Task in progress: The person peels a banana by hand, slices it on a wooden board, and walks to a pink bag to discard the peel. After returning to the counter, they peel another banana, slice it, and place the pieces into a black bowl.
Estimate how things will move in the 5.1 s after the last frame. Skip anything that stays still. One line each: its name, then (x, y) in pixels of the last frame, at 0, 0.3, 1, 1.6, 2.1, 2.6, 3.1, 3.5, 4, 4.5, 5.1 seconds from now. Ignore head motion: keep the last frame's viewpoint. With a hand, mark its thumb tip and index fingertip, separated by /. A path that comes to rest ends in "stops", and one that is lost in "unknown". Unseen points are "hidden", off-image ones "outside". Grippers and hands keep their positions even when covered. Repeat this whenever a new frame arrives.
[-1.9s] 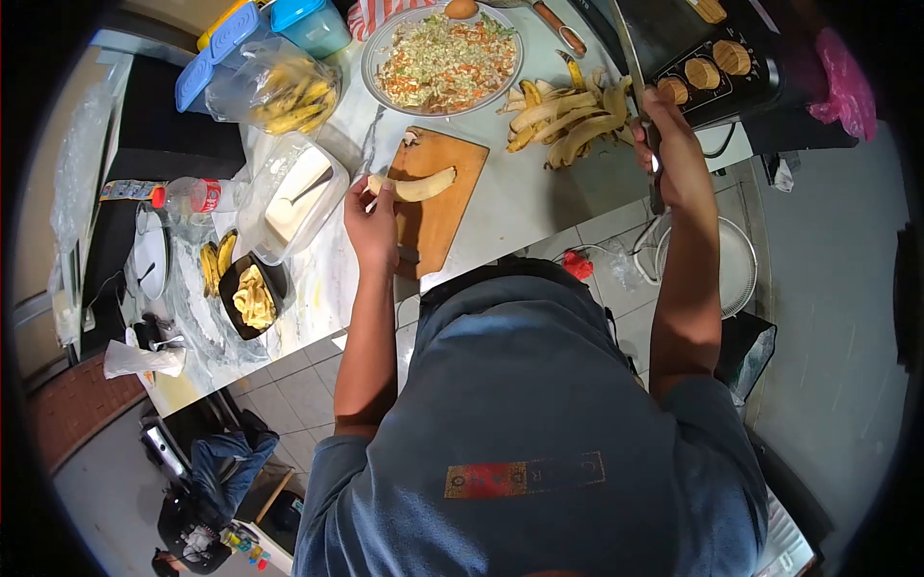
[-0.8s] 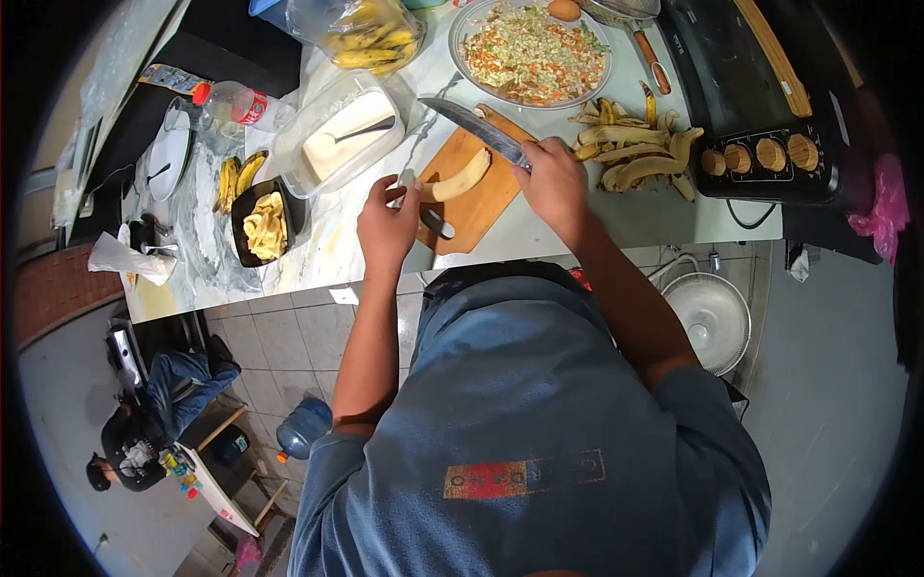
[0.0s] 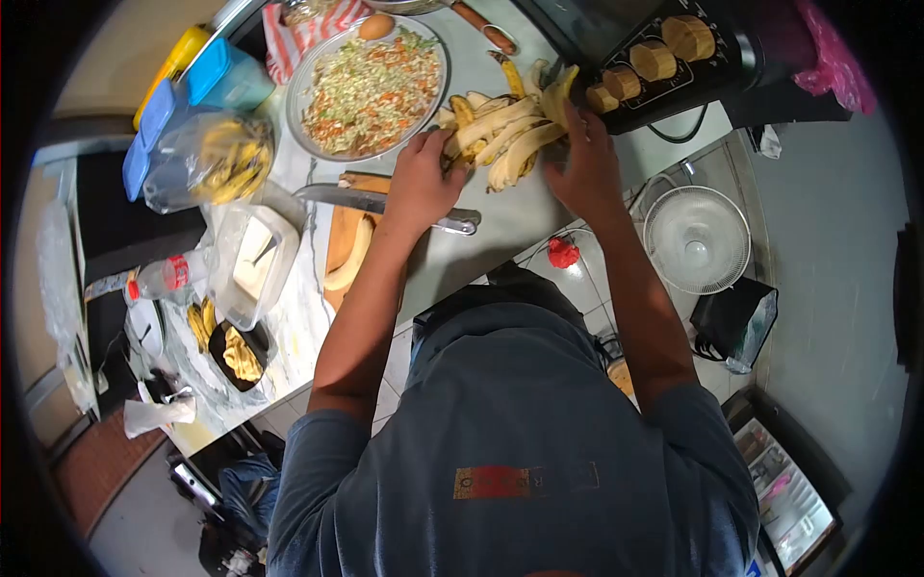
large bunch of pale banana peels: (511, 133) (516, 129) (518, 128) (523, 105) (522, 92) (546, 56) (718, 247) (760, 453) (696, 556) outside outside
bright yellow banana peel: hidden hidden hidden hidden hidden hidden hidden hidden (684, 548) (636, 575) (540, 454)
left hand: (461, 165)/(450, 132) (479, 151)/(469, 117) (496, 143)/(495, 104) (529, 137)/(505, 86) (500, 117)/(498, 72) (508, 85)/(527, 18) (680, 244)/(731, 181) (747, 449)/(777, 430) (696, 548)/(706, 545) outside outside
right hand: (554, 159)/(564, 105) (545, 149)/(540, 103) (541, 128)/(525, 101) (537, 110)/(526, 81) (536, 94)/(529, 67) (571, 73)/(567, 29) (727, 268)/(748, 230) (752, 454)/(773, 440) (690, 556)/(700, 550) outside outside

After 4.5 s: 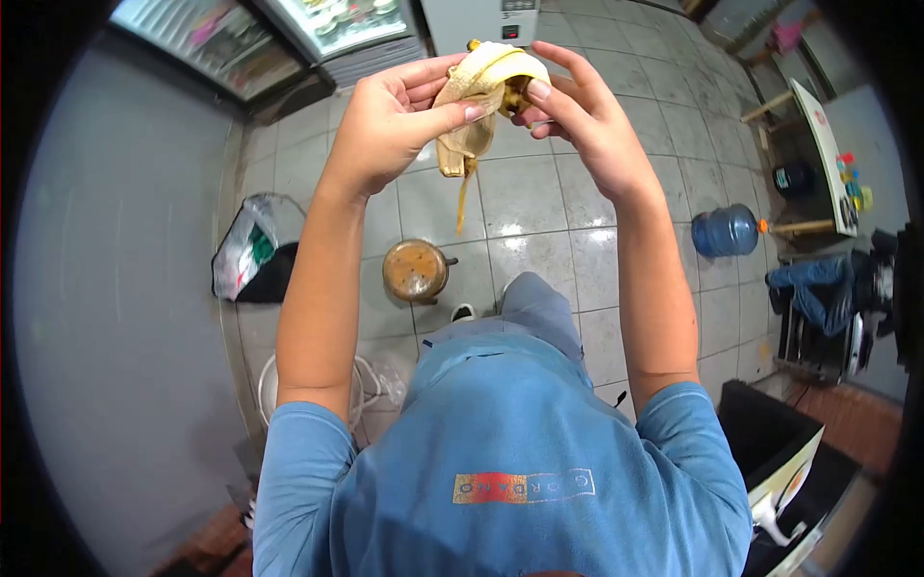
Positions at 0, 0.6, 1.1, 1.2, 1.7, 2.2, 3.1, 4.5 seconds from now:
large bunch of pale banana peels: (487, 84) (655, 12) (610, 27) (591, 45) (536, 129) (546, 129) (562, 91) outside
bright yellow banana peel: (465, 195) (542, 193) (542, 193) (542, 193) (535, 212) (577, 168) (602, 169) (785, 30)
thin strip of banana peel: hidden (656, 41) (597, 67) (588, 72) (560, 132) (568, 131) (621, 97) hidden
left hand: (478, 111)/(473, 62) (648, 17)/outside (601, 35)/(595, 19) (578, 54)/(577, 39) (533, 138)/(529, 126) (541, 139)/(538, 124) (558, 98)/(553, 86) outside
right hand: (523, 92)/(527, 58) (690, 47)/(694, 31) (621, 97)/(621, 96) (589, 138)/(590, 138) (524, 210)/(530, 224) (574, 172)/(577, 176) (601, 172)/(604, 176) (787, 34)/(790, 36)

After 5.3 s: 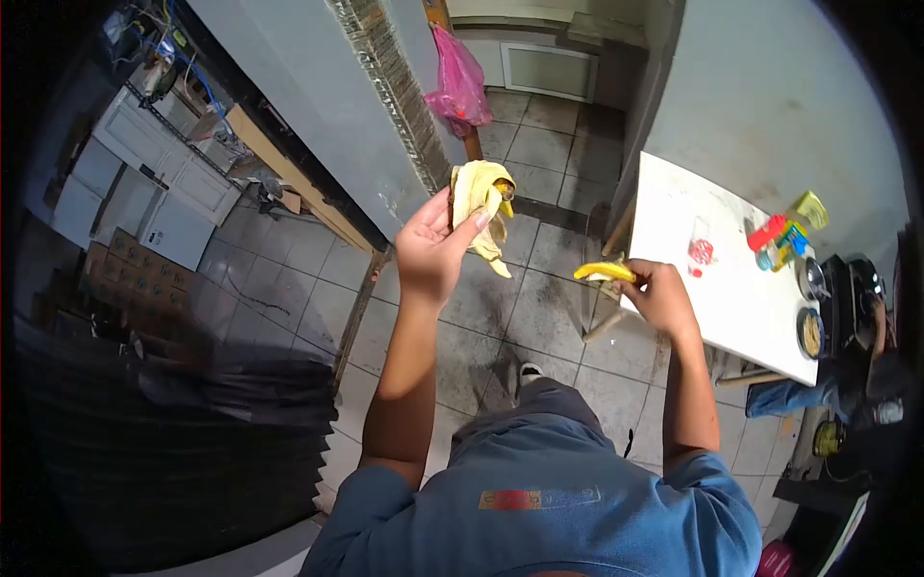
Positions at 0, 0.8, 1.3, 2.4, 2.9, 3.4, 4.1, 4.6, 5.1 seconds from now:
large bunch of pale banana peels: (481, 201) (430, 47) (450, 69) (451, 95) (451, 95) (451, 95) (451, 95) (451, 95) hidden
bright yellow banana peel: (605, 273) (481, 52) (485, 43) (453, 72) (456, 70) (453, 83) (447, 72) hidden hidden
left hand: (484, 218)/(468, 183) (430, 47)/(427, 41) (449, 65)/(443, 67) (441, 109)/(434, 110) (444, 116)/(430, 120) (436, 110)/(435, 115) (426, 98)/(428, 103) (366, 165)/(355, 166) (383, 456)/(384, 465)
right hand: (619, 286)/(622, 275) (490, 57)/(491, 52) (492, 46)/(492, 45) (453, 78)/(455, 80) (456, 75)/(460, 76) (446, 90)/(454, 82) (448, 76)/(451, 81) (376, 130)/(370, 130) (335, 386)/(330, 393)

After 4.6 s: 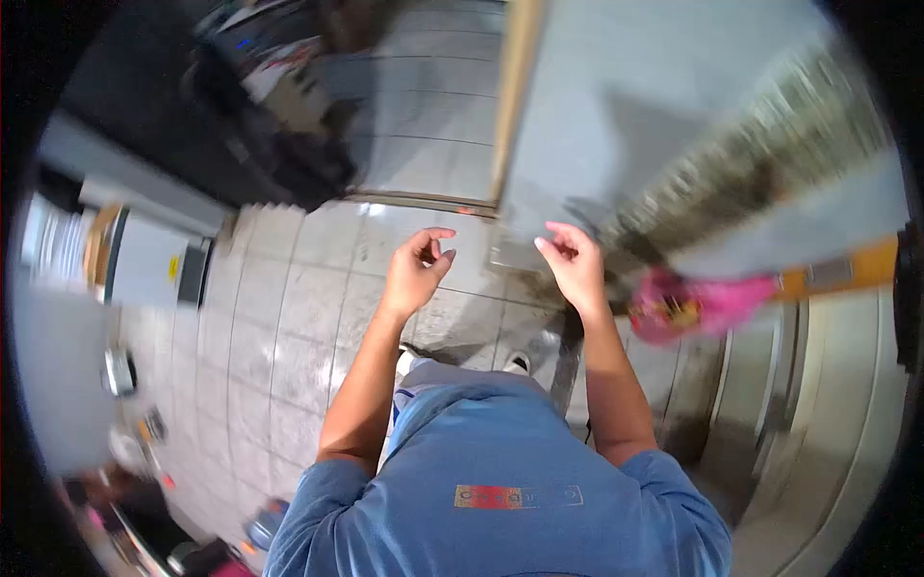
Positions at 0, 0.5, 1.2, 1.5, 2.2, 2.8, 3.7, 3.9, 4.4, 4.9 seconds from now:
left hand: (452, 256)/(450, 235) (182, 363)/(182, 360) (117, 401)/(120, 398) (117, 421)/(120, 420) (95, 432)/(98, 431) (103, 477)/(104, 477) (113, 518)/(114, 518) (121, 530)/(122, 531) (131, 548)/(131, 549) (136, 555)/(138, 557)
right hand: (541, 241)/(547, 227) (215, 301)/(215, 293) (117, 372)/(114, 374) (110, 392)/(109, 392) (88, 400)/(88, 400) (91, 449)/(91, 450) (99, 499)/(99, 500) (106, 511)/(106, 512) (117, 530)/(117, 531) (132, 539)/(131, 542)

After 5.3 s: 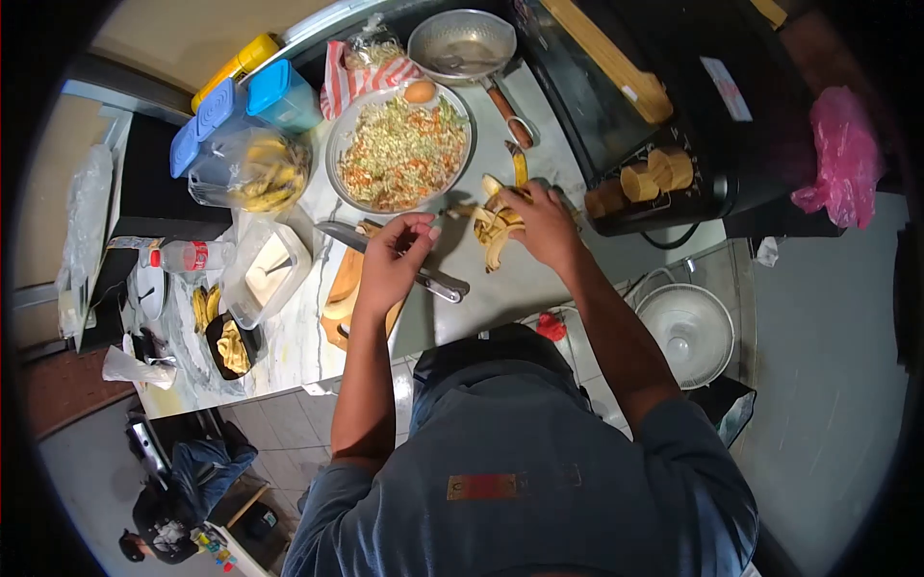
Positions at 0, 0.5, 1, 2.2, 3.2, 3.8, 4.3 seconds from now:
bunch of brown-spotted banana peels: (502, 218) (502, 208) (534, 213) (569, 222) (586, 241) (577, 237) (502, 177)
small piece of banana peel: hidden hidden hidden (490, 200) (500, 207) (492, 208) (416, 207)
left hand: (435, 234)/(433, 221) (374, 229)/(373, 216) (399, 217)/(399, 204) (476, 222)/(475, 203) (489, 221)/(484, 208) (487, 221)/(483, 205) (419, 221)/(409, 206)
right hand: (516, 233)/(504, 193) (525, 215)/(514, 185) (549, 221)/(553, 190) (567, 246)/(592, 211) (583, 264)/(606, 229) (575, 260)/(596, 224) (508, 195)/(517, 159)

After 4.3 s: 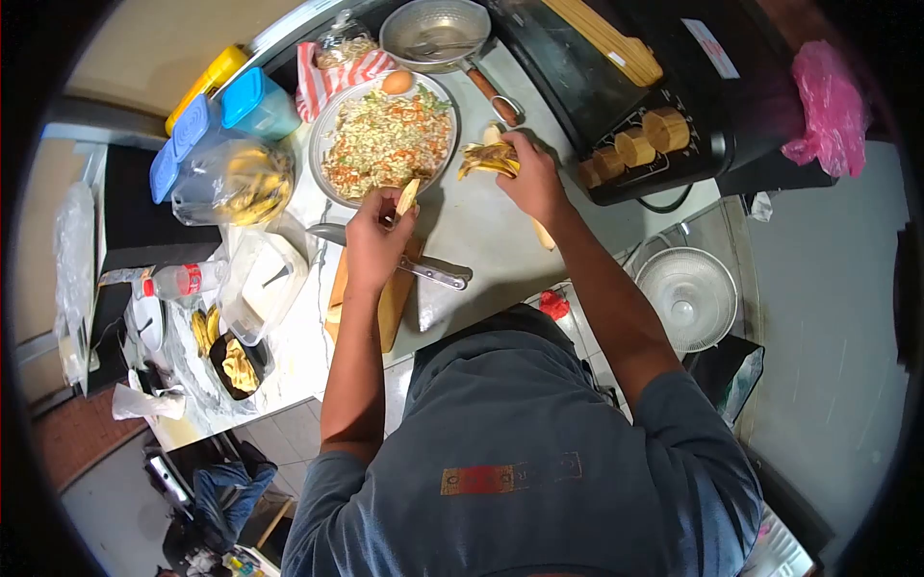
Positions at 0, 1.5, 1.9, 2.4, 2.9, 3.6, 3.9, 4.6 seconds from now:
bunch of brown-spotted banana peels: (492, 157) (547, 210) (559, 210) (603, 237) (669, 415) outside outside outside
small piece of banana peel: (409, 196) (438, 218) (437, 220) (477, 215) (621, 328) outside outside outside
left hand: (413, 210)/(402, 197) (441, 234)/(433, 218) (442, 235)/(433, 221) (479, 233)/(471, 216) (612, 341)/(619, 324) outside outside outside
right hand: (500, 174)/(505, 137) (550, 228)/(570, 195) (561, 233)/(581, 197) (594, 261)/(603, 226) (655, 423)/(677, 404) outside outside outside

